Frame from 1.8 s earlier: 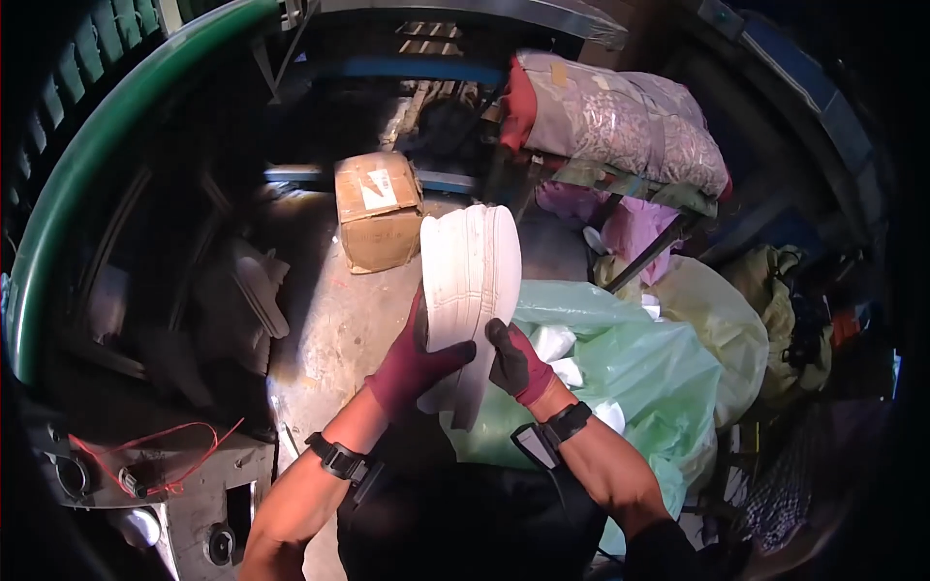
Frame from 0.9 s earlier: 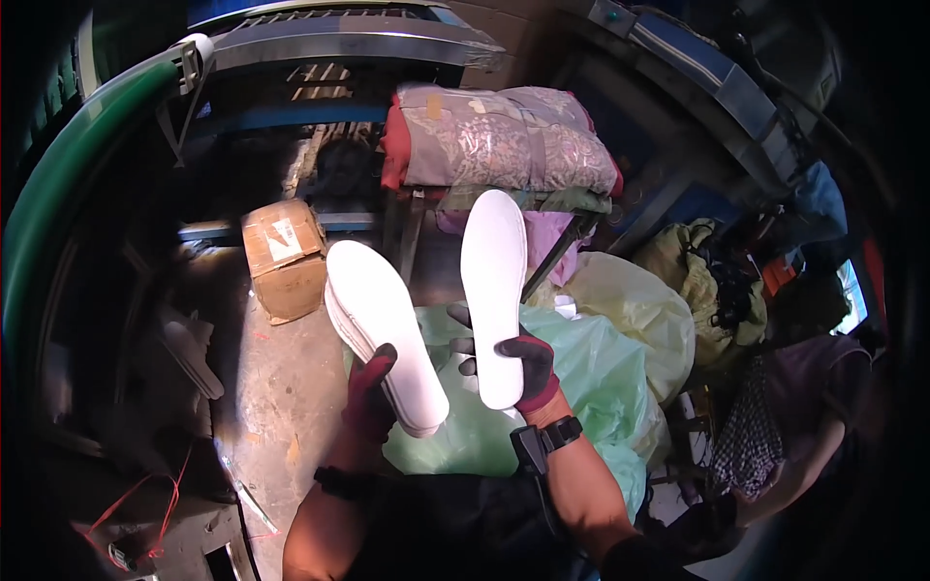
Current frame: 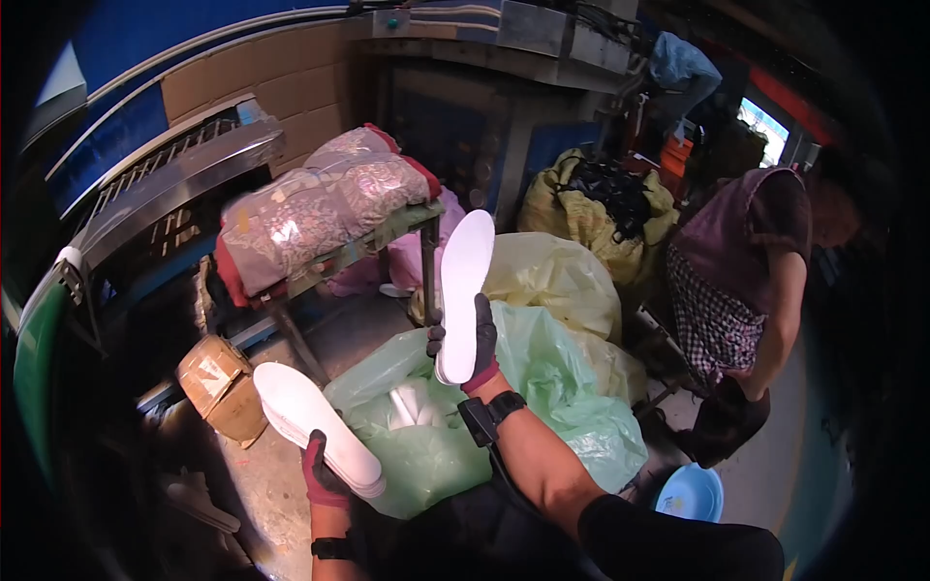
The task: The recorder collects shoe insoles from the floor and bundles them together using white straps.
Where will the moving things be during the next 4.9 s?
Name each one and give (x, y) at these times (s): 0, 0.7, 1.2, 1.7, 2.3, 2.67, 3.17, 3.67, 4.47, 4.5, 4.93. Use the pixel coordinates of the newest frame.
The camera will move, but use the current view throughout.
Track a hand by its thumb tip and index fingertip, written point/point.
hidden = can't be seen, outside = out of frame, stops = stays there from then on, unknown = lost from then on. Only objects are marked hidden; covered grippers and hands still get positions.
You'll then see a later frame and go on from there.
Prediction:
stack of white insoles: (318, 427) (325, 426) (317, 430) (334, 406) (348, 407) (336, 417) (337, 421) (351, 416) (338, 409) (338, 409) (315, 403)
white insole: (464, 295) (542, 288) (523, 289) (337, 346) (392, 319) (519, 274) (505, 274) (437, 298) (334, 389) (334, 388) (315, 385)
left hand: (313, 434)/(323, 416) (311, 424)/(332, 410) (304, 430)/(324, 412) (346, 422)/(336, 398) (343, 423)/(355, 400) (322, 430)/(337, 405) (323, 433)/(335, 409) (345, 432)/(341, 406) (344, 416)/(343, 399) (344, 415)/(343, 399) (328, 415)/(327, 408)
right hand: (484, 297)/(446, 299) (562, 293)/(522, 283) (541, 291)/(504, 285) (362, 395)/(378, 346) (412, 336)/(399, 326) (538, 288)/(501, 278) (524, 288)/(488, 308) (462, 306)/(424, 320) (358, 409)/(350, 384) (355, 407)/(350, 387) (339, 416)/(333, 405)

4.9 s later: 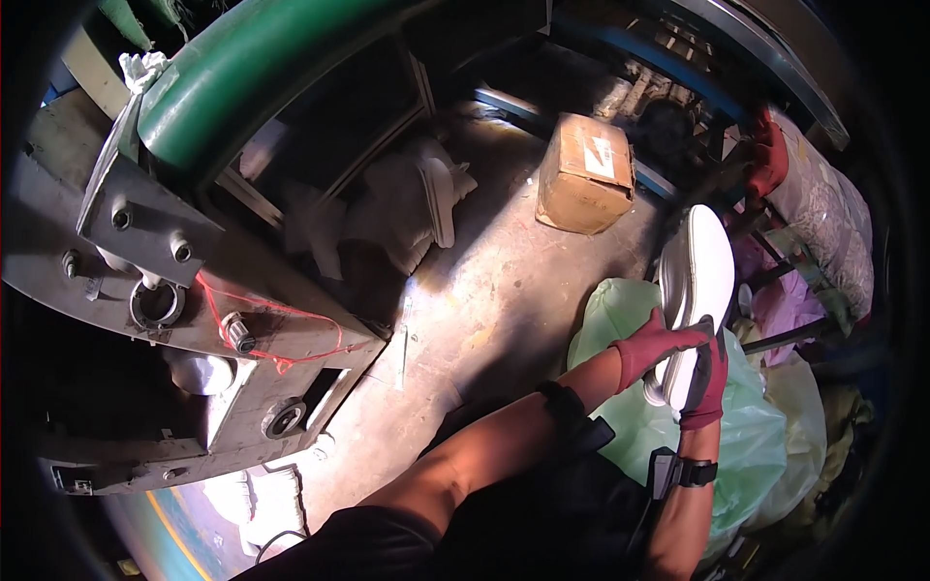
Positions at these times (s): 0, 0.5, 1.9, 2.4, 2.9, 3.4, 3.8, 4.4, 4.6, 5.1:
stack of white insoles: (689, 305) (416, 284) hidden hidden hidden hidden hidden hidden hidden hidden
left hand: (701, 333)/(675, 311) (431, 275)/(403, 286) outside unknown
right hand: (691, 339)/(693, 324) (755, 339)/(719, 324) outside unknown

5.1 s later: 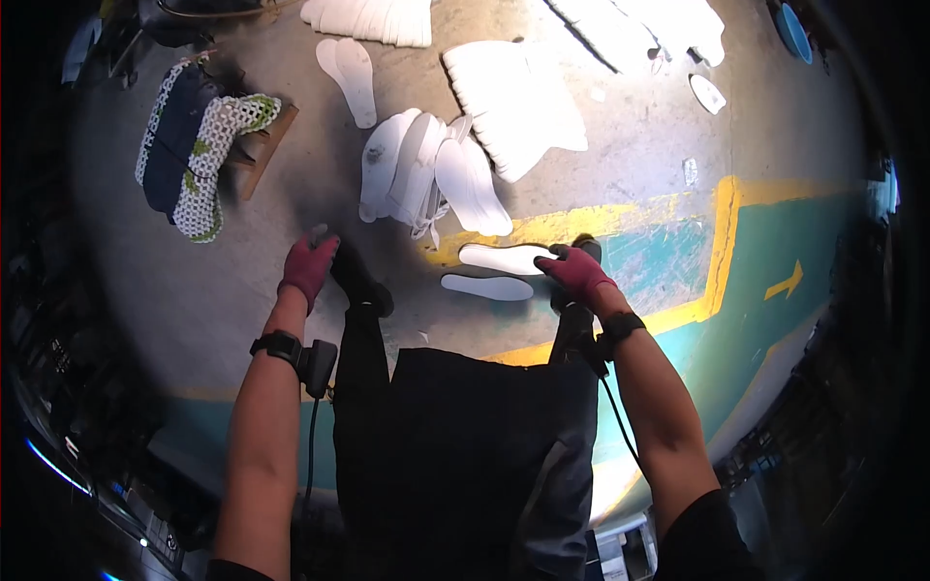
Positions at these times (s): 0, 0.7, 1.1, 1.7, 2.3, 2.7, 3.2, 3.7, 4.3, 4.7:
thick bundle of white insoles: (417, 170) (437, 160) (440, 185) (464, 194) (443, 238) (485, 145) (508, 131) (479, 199) (493, 271) (499, 279)
small stack of white insoles: (471, 186) (496, 229) (486, 210) (481, 189) hidden hidden hidden hidden hidden hidden
white fabric strap: (429, 221) (429, 221) (449, 248) (446, 257) (456, 305) (498, 223) (607, 273) (626, 331) (525, 256) (575, 264)
left hand: (334, 239)/(326, 225) (447, 197)/(410, 161) (447, 227)/(408, 198) (439, 247)/(440, 230) (425, 221)/(453, 223) (468, 126)/(490, 109) (488, 113)/(513, 96) (472, 186)/(490, 184) (496, 284)/(521, 244) (482, 283)/(504, 264)
right hand: (538, 261)/(554, 252) (483, 248)/(490, 246) (472, 236)/(489, 227) (436, 229)/(483, 200) (444, 247)/(475, 232) (506, 239)/(516, 213) (651, 331)/(646, 319) (660, 298)/(658, 281) (544, 271)/(539, 255) (599, 272)/(593, 261)

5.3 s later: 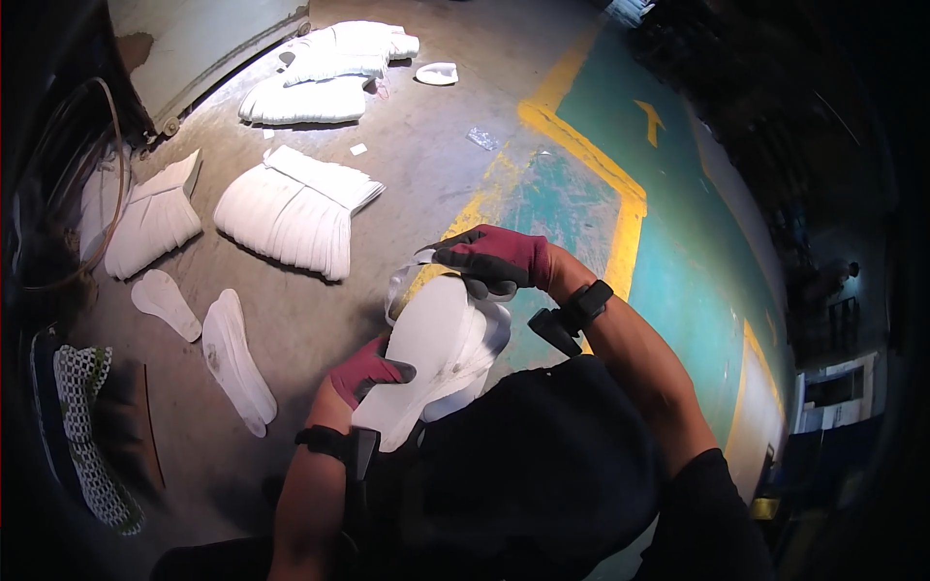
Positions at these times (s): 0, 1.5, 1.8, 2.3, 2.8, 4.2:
thick bundle of white insoles: (429, 356) (368, 322) (390, 354) (356, 340) (364, 333) (384, 360)
white fabric strap: (407, 269) (377, 307) (425, 285) (378, 341) (385, 322) (368, 352)
left hand: (405, 371)/(422, 338) (328, 310)/(362, 291) (403, 351)/(403, 312) (324, 314)/(354, 305) (329, 315)/(358, 305) (270, 369)/(213, 357)
right hand: (454, 282)/(440, 260) (426, 369)/(405, 359) (429, 318)/(403, 301) (449, 364)/(444, 358) (442, 324)/(438, 331) (378, 364)/(386, 369)

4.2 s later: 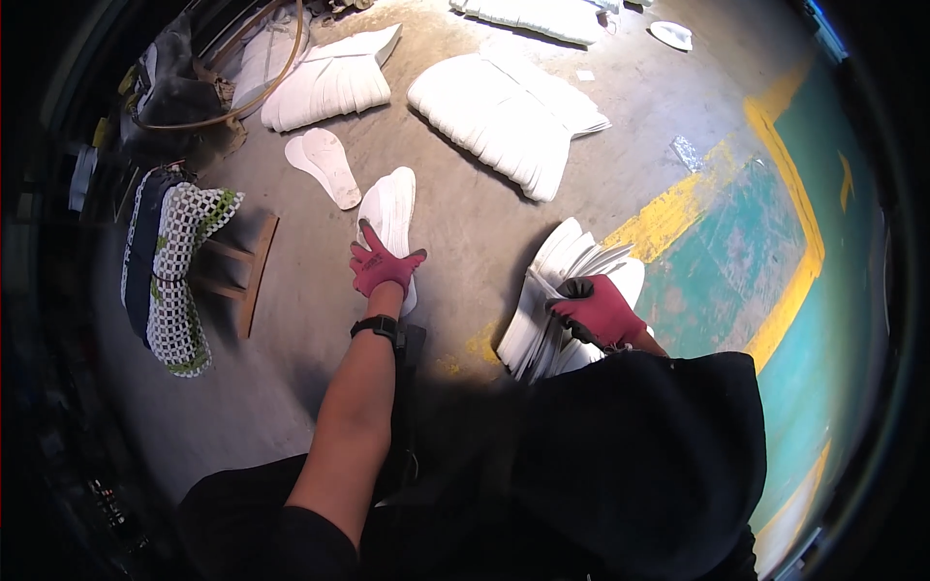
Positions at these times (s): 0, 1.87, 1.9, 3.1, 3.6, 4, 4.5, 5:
thick bundle of white insoles: (559, 302) (555, 268) (555, 268) (560, 285) (526, 278) (553, 287) (545, 284) (545, 284)
white fabric strap: (549, 288) hidden hidden (555, 291) (514, 282) (574, 287) (592, 259) (594, 298)
stained stack of white insoles: (387, 232) (621, 245) (625, 248) (619, 312) (597, 283) (631, 309) (581, 345) (577, 268)
left hand: (421, 258)/(361, 226) (592, 271)/(596, 252) (592, 270)/(600, 255) (556, 309)/(543, 245) (531, 291)/(498, 244) (543, 291)/(549, 277) (587, 245)/(577, 246) (563, 331)/(565, 303)
right hand: (555, 305)/(559, 314) (604, 298)/(606, 248) (598, 301)/(606, 247) (590, 345)/(623, 323) (564, 327)/(596, 295) (586, 356)/(620, 326) (594, 367)/(609, 331) (575, 329)/(567, 310)

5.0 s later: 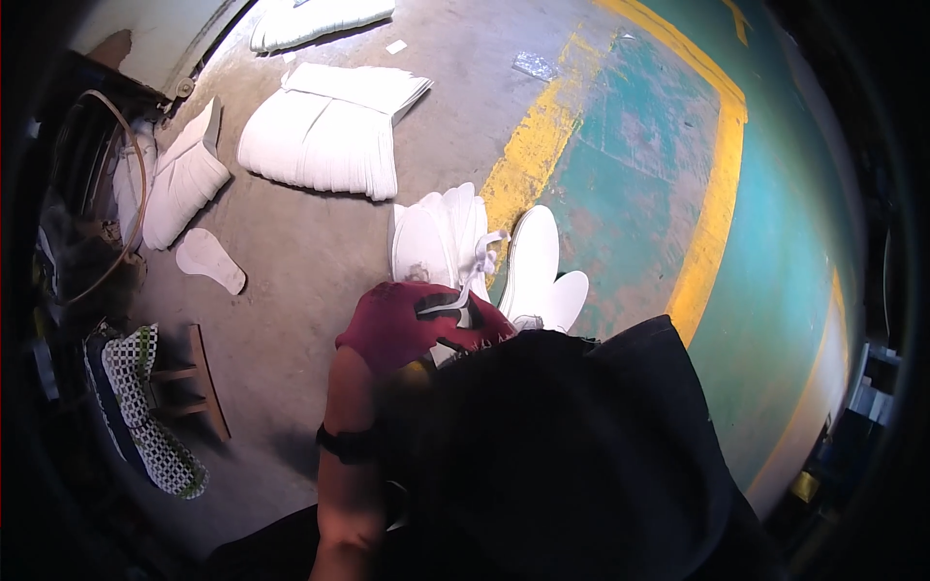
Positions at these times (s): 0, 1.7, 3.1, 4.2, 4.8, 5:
white fabric strap: (472, 276) (453, 256) (436, 270) (462, 275) (443, 282) (444, 274)
thin stack of white insoles: (530, 261) (511, 289) (414, 345) (421, 254) (391, 268) (385, 270)
left hand: (451, 327)/(445, 295) (428, 265)/(436, 262) (411, 295)/(421, 261) (446, 326)/(457, 293) (429, 316)/(427, 284) (435, 305)/(439, 276)
right hand: (477, 312)/(466, 293) (511, 274)/(522, 233) (430, 365)/(437, 337) (446, 324)/(440, 302) (445, 337)/(441, 313) (410, 344)/(404, 318)

